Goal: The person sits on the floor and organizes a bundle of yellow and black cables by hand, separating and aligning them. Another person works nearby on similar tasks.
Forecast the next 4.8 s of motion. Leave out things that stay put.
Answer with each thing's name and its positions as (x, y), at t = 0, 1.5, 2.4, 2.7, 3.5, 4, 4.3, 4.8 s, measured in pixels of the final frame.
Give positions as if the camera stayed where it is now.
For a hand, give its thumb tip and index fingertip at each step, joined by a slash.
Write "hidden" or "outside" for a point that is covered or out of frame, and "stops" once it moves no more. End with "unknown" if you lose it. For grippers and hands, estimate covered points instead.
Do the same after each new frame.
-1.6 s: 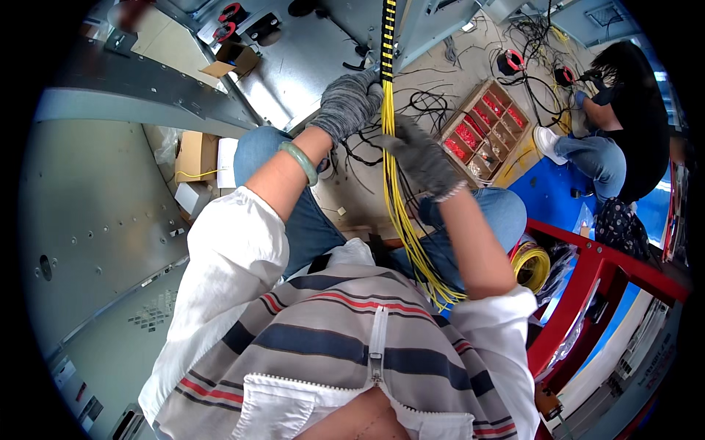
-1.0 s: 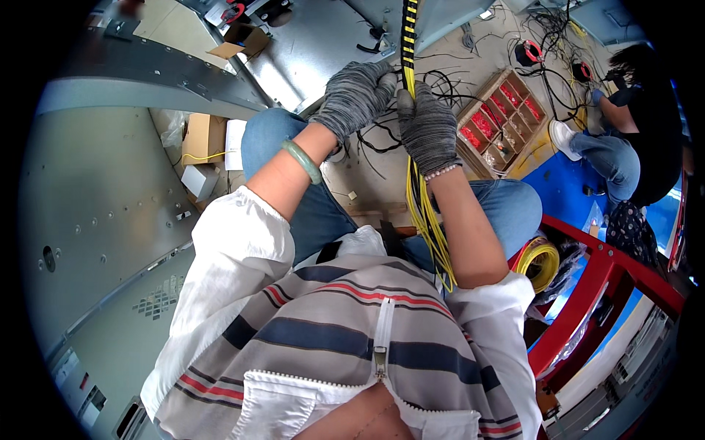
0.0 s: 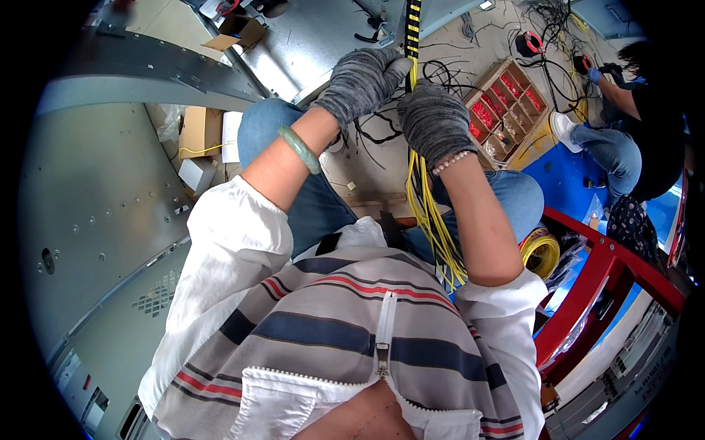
yellow and black cable bundle: (414, 99) (418, 91) (392, 92) (400, 96) (424, 101) (404, 99) stops
black spiral cable wrap: (374, 125) (440, 117) (526, 97) (398, 155) (427, 175) (533, 93) (565, 115) (399, 158)
left hand: (410, 65)/(396, 63) (418, 70)/(414, 66) (399, 55)/(399, 51) (394, 59)/(392, 50) (449, 132)/(446, 110) (418, 59)/(415, 70) (411, 56)/(409, 63) (397, 71)/(398, 56)
right hand: (408, 99)/(421, 96) (436, 66)/(421, 72) (564, 139)/(563, 128) (390, 95)/(391, 87) (452, 75)/(435, 75) (643, 154)/(629, 132) (678, 194)/(676, 178) (404, 108)/(412, 86)

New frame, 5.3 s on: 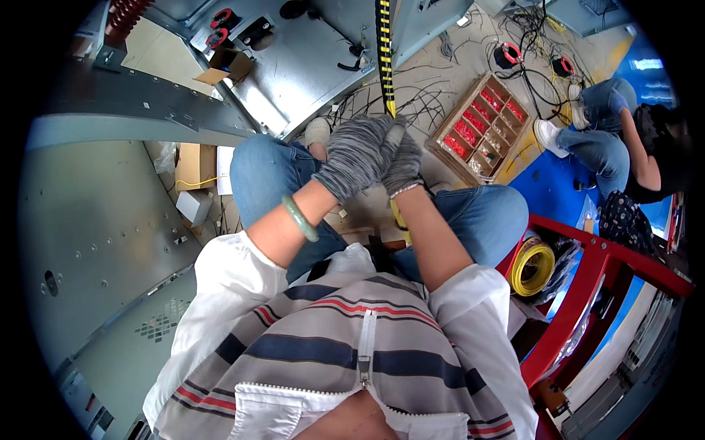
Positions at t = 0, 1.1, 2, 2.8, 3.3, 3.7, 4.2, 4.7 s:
yellow and black cable bundle: (392, 123) (378, 128) (381, 130) (379, 123) (376, 126) (388, 123) (386, 113) (402, 115)
black spiral cable wrap: (397, 137) (503, 151) (417, 149) (556, 135) (431, 134) (401, 152) (352, 151) (427, 126)
left hand: (401, 135)/(389, 129) (389, 96)/(388, 97) (377, 112)/(372, 105) (379, 99)/(366, 98) (383, 103)/(369, 104) (394, 98)/(382, 102) (374, 95)/(372, 96) (410, 154)/(414, 140)
right hand: (381, 131)/(385, 131) (685, 248)/(684, 226) (443, 126)/(447, 120) (640, 125)/(634, 110) (378, 146)/(379, 140) (362, 203)/(359, 214) (380, 119)/(386, 118) (402, 108)/(397, 108)

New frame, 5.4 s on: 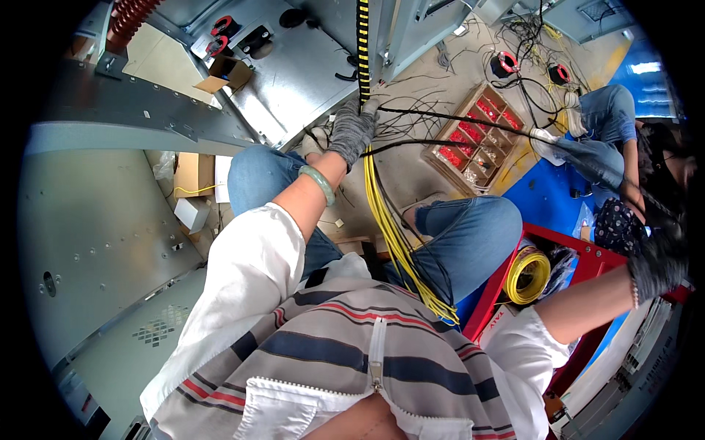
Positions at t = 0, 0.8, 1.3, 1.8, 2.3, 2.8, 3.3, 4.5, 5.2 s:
yellow and black cable bundle: (367, 139) (367, 139) (381, 138) (393, 138) (382, 142) (359, 146) (376, 144) (401, 150) (369, 149)
black spiral cable wrap: (518, 132) (419, 132) (379, 220) (424, 164) (438, 141) (500, 121) (342, 115) (386, 186) (557, 191)
left hand: (378, 103)/(376, 109) (359, 128)/(363, 105) (361, 132)/(359, 129) (419, 205)/(419, 191) (385, 121)/(386, 128) (373, 120)/(371, 118) (368, 131)/(368, 122) (392, 156)/(387, 153) (380, 125)/(377, 130)
right hand: (671, 208)/(669, 196) (364, 154)/(364, 145) (375, 150)/(371, 155) (394, 144)/(390, 145) (485, 141)/(469, 142) (582, 179)/(578, 165) (370, 160)/(371, 150) (411, 139)/(400, 141) (671, 303)/(675, 273)

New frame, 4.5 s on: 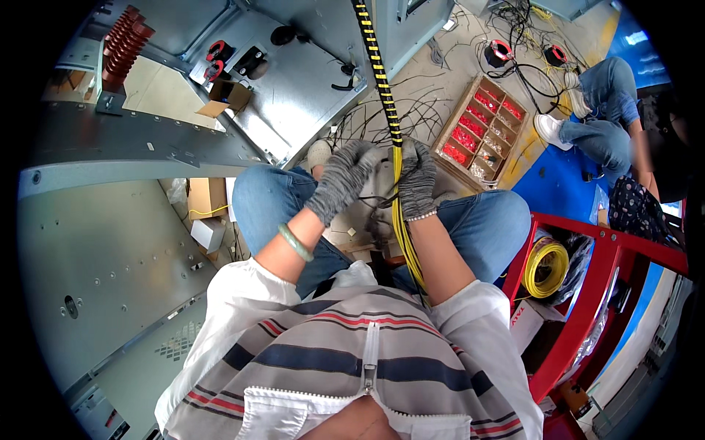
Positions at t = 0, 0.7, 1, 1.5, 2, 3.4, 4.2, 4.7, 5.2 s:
yellow and black cable bundle: (398, 154) (367, 156) (365, 158) (373, 158) (382, 157) (361, 165) (368, 168) (377, 170) (383, 169)
black spiral cable wrap: (386, 192) (559, 178) (442, 211) (357, 205) (387, 229) (535, 174) (471, 129) (361, 206) (358, 216)
left hand: (387, 162)/(383, 159) (375, 132)/(373, 137) (372, 142)/(370, 138) (364, 155)/(364, 140) (400, 186)/(401, 170) (371, 142)/(370, 139) (360, 158)/(360, 147) (384, 158)/(369, 156) (388, 154)/(375, 153)

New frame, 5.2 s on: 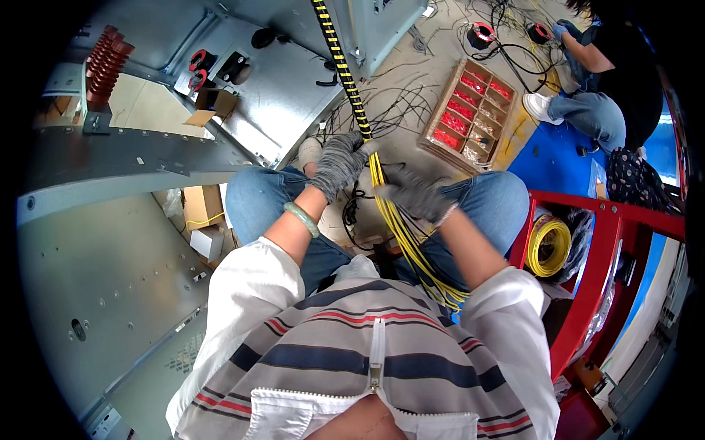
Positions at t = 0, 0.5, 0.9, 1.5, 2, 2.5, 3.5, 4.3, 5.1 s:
yellow and black cable bundle: (373, 159) (380, 149) (376, 158) (385, 155) (377, 159) (361, 156) (364, 162) (383, 163) (358, 168)
black spiral cable wrap: (352, 209) (352, 205) (351, 204) (371, 214) (396, 187) (538, 142) (369, 233) (373, 201) (521, 161)
left hand: (376, 144)/(363, 145) (378, 135)/(369, 133) (366, 152)/(368, 148) (384, 176)/(386, 181) (383, 153)/(383, 152) (365, 130)/(364, 136) (354, 157)/(351, 145) (375, 163)/(372, 163) (358, 141)/(358, 142)
right hand: (379, 194)/(382, 184) (367, 173)/(372, 175) (371, 170)/(370, 174) (384, 153)/(385, 148) (390, 147)/(386, 152) (681, 210)/(672, 183) (362, 176)/(370, 169) (390, 149)/(382, 154) (672, 201)/(668, 190)

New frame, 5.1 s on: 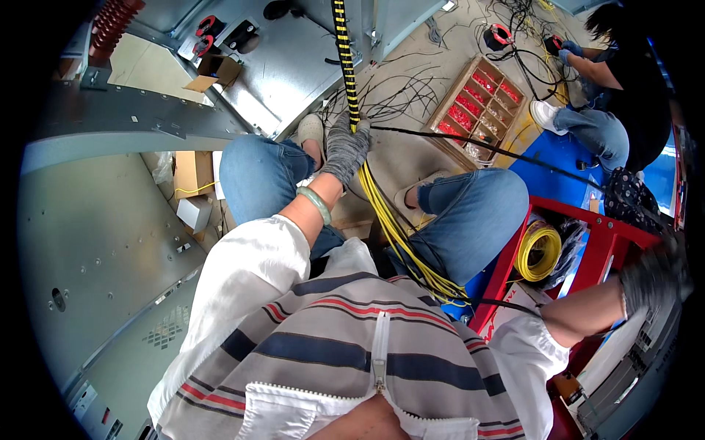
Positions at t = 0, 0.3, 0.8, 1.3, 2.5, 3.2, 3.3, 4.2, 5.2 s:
yellow and black cable bundle: (359, 148) (358, 157) (363, 150) (377, 148) (387, 139) (374, 146) stops
black spiral cable wrap: (529, 161) (450, 153) (377, 118) (375, 125) (276, 119) (411, 177) (416, 170) (406, 148) (426, 166)
left hand: (363, 121)/(361, 123) (360, 135)/(363, 126) (357, 142)/(360, 133) (381, 143)/(370, 141) (242, 107)/(268, 115) (285, 79)/(300, 80) (299, 99)/(312, 97) (207, 141)/(217, 135) (347, 167)/(356, 144)
right hand: (667, 221)/(664, 211) (483, 156)/(481, 149) (365, 161)/(359, 166) (368, 167)/(381, 150) (380, 140)/(391, 121) (418, 168)/(396, 174) (419, 165)/(396, 171) (583, 170)/(588, 160) (474, 205)/(468, 194)

